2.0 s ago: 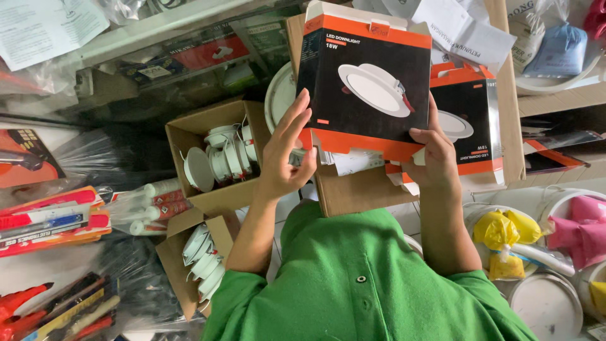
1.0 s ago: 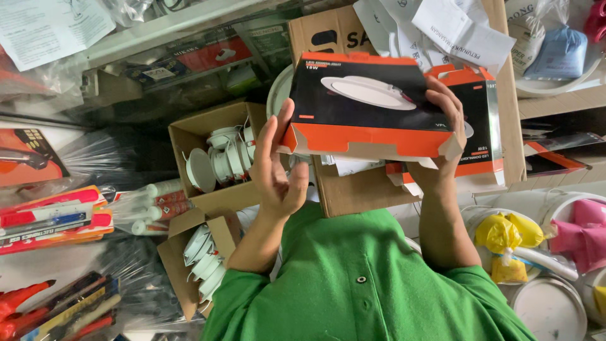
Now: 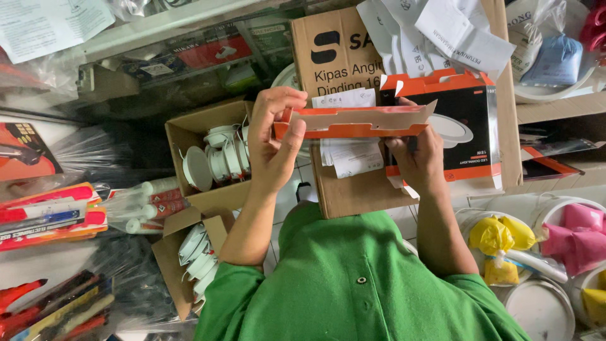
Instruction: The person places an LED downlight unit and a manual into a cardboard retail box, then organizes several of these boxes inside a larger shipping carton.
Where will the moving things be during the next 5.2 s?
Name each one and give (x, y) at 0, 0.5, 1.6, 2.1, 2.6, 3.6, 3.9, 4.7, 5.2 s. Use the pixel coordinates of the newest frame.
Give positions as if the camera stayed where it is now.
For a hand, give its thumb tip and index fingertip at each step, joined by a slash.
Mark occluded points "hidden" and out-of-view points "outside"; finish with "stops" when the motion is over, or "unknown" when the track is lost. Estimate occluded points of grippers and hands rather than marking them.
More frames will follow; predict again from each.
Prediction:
black and orange LED downlight retail box: (355, 121) (350, 125) (353, 134) (354, 138) (355, 142) (354, 144) (358, 144) (372, 61) (345, 68)
left hand: (300, 119)/(299, 105) (299, 122)/(290, 115) (284, 127)/(287, 107) (280, 135)/(293, 112) (285, 139)/(291, 111) (306, 143)/(301, 109) (312, 140)/(293, 95) (338, 113)/(329, 85) (312, 125)/(298, 104)
right hand: (387, 136)/(398, 115) (392, 131)/(416, 114) (401, 139)/(415, 122) (411, 144)/(426, 120) (420, 132)/(434, 124) (403, 148)/(403, 135) (395, 166)/(403, 139) (399, 173)/(433, 127) (329, 169)/(337, 136)

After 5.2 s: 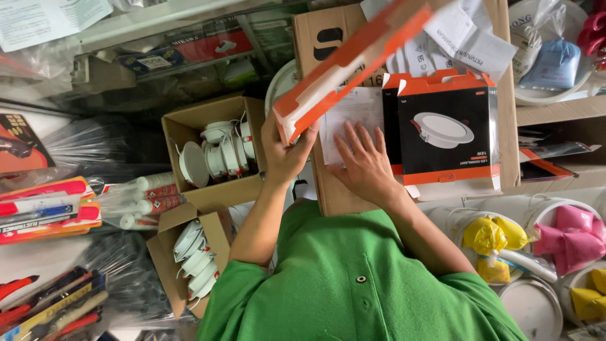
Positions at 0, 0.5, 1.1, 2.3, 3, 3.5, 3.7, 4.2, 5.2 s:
black and orange LED downlight retail box: (350, 66) (380, 119) (371, 132) (381, 139) (380, 136) (381, 136) (381, 137) (383, 152) (388, 142)
left hand: (315, 123)/(301, 102) (321, 150)/(317, 118) (304, 132)/(309, 104) (316, 142)/(321, 116) (309, 146)/(337, 124) (307, 128)/(332, 123) (307, 133)/(331, 124) (318, 138)/(332, 132) (316, 136)/(334, 128)
right hand: (329, 168)/(338, 135) (438, 146)/(479, 115) (419, 147)/(459, 132) (444, 148)/(434, 142) (415, 150)/(426, 122) (433, 148)/(450, 138) (428, 151)/(432, 142) (420, 191)/(415, 178) (476, 173)/(451, 133)

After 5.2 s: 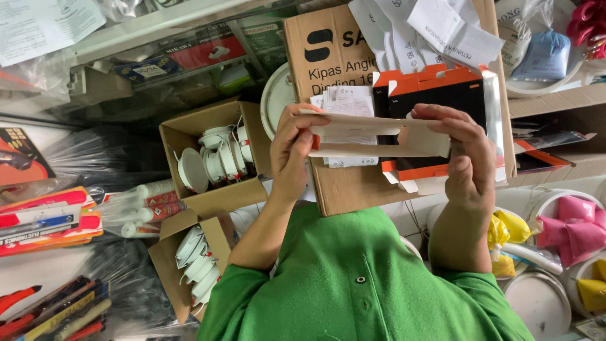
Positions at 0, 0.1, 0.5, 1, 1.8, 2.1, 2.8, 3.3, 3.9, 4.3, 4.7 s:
black and orange LED downlight retail box: (377, 136) (377, 138) (379, 129) (376, 123) (374, 134) (378, 134) (376, 133) (379, 137) (373, 121) (368, 122) (369, 123)
left hand: (307, 135)/(325, 126) (307, 135)/(325, 127) (305, 132)/(329, 123) (320, 136)/(326, 119) (322, 135)/(303, 115) (322, 132)/(323, 120) (322, 133)/(324, 116) (317, 150)/(323, 132) (322, 142)/(326, 118) (315, 143)/(323, 120) (317, 143)/(324, 123)
right hand: (463, 161)/(438, 124) (462, 155)/(435, 119) (440, 130)/(440, 109) (439, 139)/(421, 117) (434, 131)/(438, 120) (437, 133)/(459, 113) (427, 128)/(425, 128) (434, 141)/(456, 108) (388, 130)/(428, 90) (422, 136)/(424, 96) (425, 135)/(422, 110)

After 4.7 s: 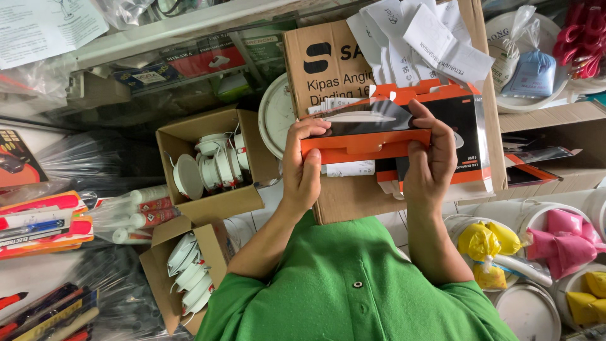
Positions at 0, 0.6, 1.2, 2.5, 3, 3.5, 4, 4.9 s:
black and orange LED downlight retail box: (365, 134) (365, 133) (365, 132) (365, 124) (368, 124) (364, 121) (367, 120) (361, 113)
left hand: (314, 153)/(321, 133) (316, 154)/(325, 135) (320, 158)/(331, 140) (320, 145)/(324, 132) (325, 149)/(329, 135) (316, 141)/(322, 130) (323, 146)/(327, 132) (335, 169)/(338, 160)
right hand: (419, 148)/(416, 124) (398, 151)/(413, 128) (385, 148)/(409, 133) (418, 145)/(416, 116) (419, 147)/(419, 127) (392, 149)/(428, 121) (400, 144)/(431, 132) (444, 135)/(432, 120)

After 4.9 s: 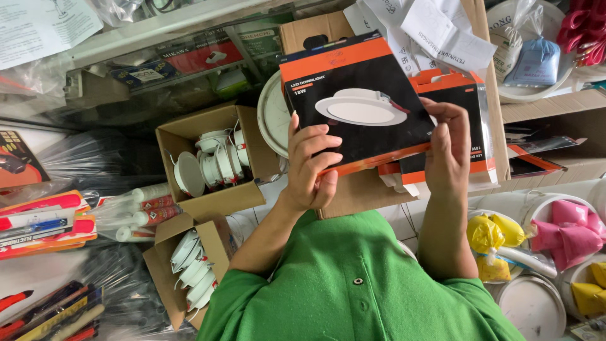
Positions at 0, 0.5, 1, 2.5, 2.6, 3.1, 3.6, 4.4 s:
black and orange LED downlight retail box: (358, 106) (367, 83) (386, 99) (303, 81) (306, 80) (316, 78) (320, 78) (339, 87)
white folded paper manual: (349, 158) (349, 158) (349, 158) (349, 158) (349, 158) (346, 124) (347, 125) (401, 118)
left hand: (332, 164)/(335, 154) (322, 152)/(322, 109) (318, 132)/(301, 99) (303, 135)/(284, 120) (305, 135)/(287, 121) (311, 133)/(289, 112) (313, 132)/(292, 111) (321, 137)/(305, 108)
right hand: (443, 127)/(431, 112) (437, 118)/(433, 99) (399, 135)/(417, 102) (351, 168)/(351, 142) (345, 177)/(346, 148) (349, 163)/(348, 154) (362, 157)/(349, 143) (431, 124)/(436, 122)

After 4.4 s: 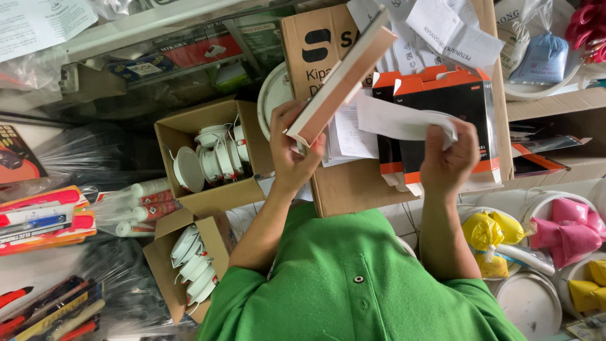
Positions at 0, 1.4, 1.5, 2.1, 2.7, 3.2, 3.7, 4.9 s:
black and orange LED downlight retail box: (341, 85) (376, 105) (372, 107) (342, 123) (235, 155) (160, 168) (120, 178) (136, 180)
left hand: (322, 136)/(306, 107) (326, 159)/(308, 151) (336, 165)/(335, 154) (318, 155)/(317, 142) (230, 182)/(218, 180) (164, 191)/(153, 190) (132, 197)/(125, 197) (141, 196)/(133, 197)
right hand: (435, 124)/(440, 123) (377, 127)/(377, 124) (374, 127)/(375, 124) (343, 141)/(341, 142) (256, 167)/(246, 171) (179, 173)/(168, 176) (161, 150)/(142, 144) (227, 178)/(214, 162)

